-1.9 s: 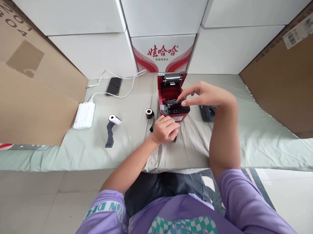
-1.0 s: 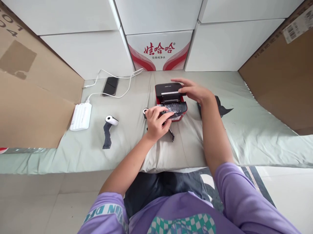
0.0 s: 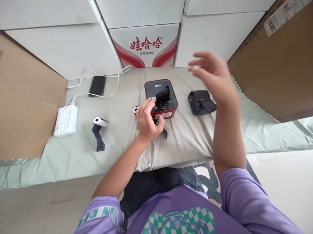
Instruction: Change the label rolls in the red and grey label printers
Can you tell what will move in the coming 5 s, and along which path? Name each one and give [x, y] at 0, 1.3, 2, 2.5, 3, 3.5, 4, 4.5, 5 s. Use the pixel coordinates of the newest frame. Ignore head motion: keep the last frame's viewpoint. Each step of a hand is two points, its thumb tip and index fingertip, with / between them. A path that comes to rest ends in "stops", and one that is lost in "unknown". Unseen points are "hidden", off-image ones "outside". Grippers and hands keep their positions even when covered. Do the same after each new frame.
small grey label printer: [201, 102] [201, 99] [203, 99] [203, 99] [203, 99] [203, 99] [200, 94] [200, 95] [203, 95]
left hand: [161, 116]/[155, 103] [204, 109]/[200, 103] [189, 106]/[190, 103] [194, 104]/[192, 98] [194, 102]/[192, 98] stops
right hand: [190, 71]/[192, 58] [206, 88]/[206, 90] [207, 86]/[207, 89] [209, 85]/[207, 89] [216, 83]/[208, 89] [221, 83]/[212, 90] [215, 82]/[206, 83] [200, 98]/[197, 94] [209, 91]/[203, 90]

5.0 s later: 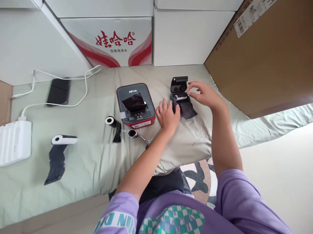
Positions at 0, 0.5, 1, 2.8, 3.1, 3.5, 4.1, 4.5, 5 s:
white label roll with dark tail: [64, 140] [64, 140] [64, 140] [64, 140] [61, 141] [64, 147] [184, 103] [183, 95] [182, 98]
white label roll with long black tail: [181, 98] [183, 97] [183, 95] hidden [108, 159] stops
right hand: [188, 94]/[183, 92] [184, 99]/[182, 94] [184, 97]/[182, 92] [86, 148]/[78, 153] [74, 139]/[53, 144] [64, 157]/[51, 152] [181, 111]/[180, 100] [181, 97]/[178, 93] [183, 92]/[183, 91]

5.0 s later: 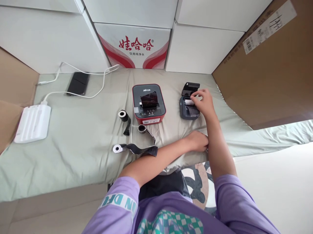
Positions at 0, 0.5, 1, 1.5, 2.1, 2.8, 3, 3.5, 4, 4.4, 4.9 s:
white label roll with long black tail: [117, 149] [117, 149] [117, 149] [117, 149] hidden hidden hidden hidden [113, 157] [84, 129] [98, 125]
left hand: [206, 145]/[204, 147] [207, 145]/[204, 142] [208, 145]/[205, 142] [207, 145]/[205, 143] [135, 100]/[127, 102] [141, 113]/[133, 113] [140, 113]/[134, 113] [139, 105]/[132, 110] [115, 165]/[118, 150] [86, 126]/[91, 132] [92, 119]/[96, 121]
right hand: [192, 97]/[191, 96] [195, 96]/[192, 94] [192, 102]/[189, 95] [193, 102]/[191, 95] [196, 96]/[194, 93] [202, 91]/[194, 94] [207, 89]/[194, 94] stops

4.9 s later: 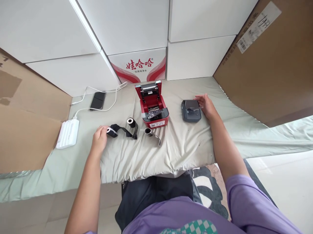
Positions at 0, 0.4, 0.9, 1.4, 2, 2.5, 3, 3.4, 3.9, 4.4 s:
black label roll with patterned tail: [154, 109] [154, 109] [154, 109] [154, 109] [108, 97] [114, 108] [118, 114] stops
thin black label roll: [148, 132] [148, 132] [148, 132] [148, 132] [148, 132] [148, 132] [148, 132] [148, 132] [146, 130] [154, 102]
left hand: [107, 128]/[111, 129] [118, 106]/[119, 105] [142, 94]/[143, 94] [151, 111]/[155, 109] [109, 100]/[108, 92] unknown

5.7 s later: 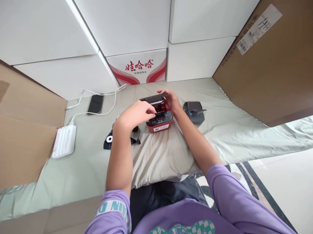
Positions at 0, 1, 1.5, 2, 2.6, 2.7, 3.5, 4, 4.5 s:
left hand: [153, 115]/[155, 117] [150, 113]/[147, 101] [187, 109]/[188, 105] [190, 128]/[184, 111] [185, 124]/[183, 110] stops
right hand: [167, 87]/[163, 93] [166, 107]/[160, 96] [222, 87]/[220, 80] [203, 98]/[200, 97] [204, 97]/[202, 96] [205, 97]/[202, 97] [207, 95]/[201, 92] [193, 105]/[190, 102] [191, 109]/[187, 105]

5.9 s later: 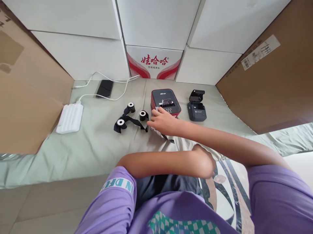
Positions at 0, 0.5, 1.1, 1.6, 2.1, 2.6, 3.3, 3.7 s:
black label roll with white end: [143, 116] [141, 116] [210, 98] [198, 103] [215, 97] [198, 103] [197, 105] hidden
left hand: [216, 173]/[208, 167] [220, 180]/[207, 176] [218, 174]/[207, 169] [214, 170]/[204, 168] [214, 164]/[205, 162] [212, 163]/[201, 161] [210, 162]/[200, 160] [208, 160]/[198, 158]
right hand: [157, 124]/[152, 126] [145, 115]/[140, 113] [207, 101]/[213, 98] [199, 106]/[199, 102] [218, 98]/[212, 99] [200, 107]/[198, 103] [206, 93]/[205, 91] [200, 108]/[200, 99]

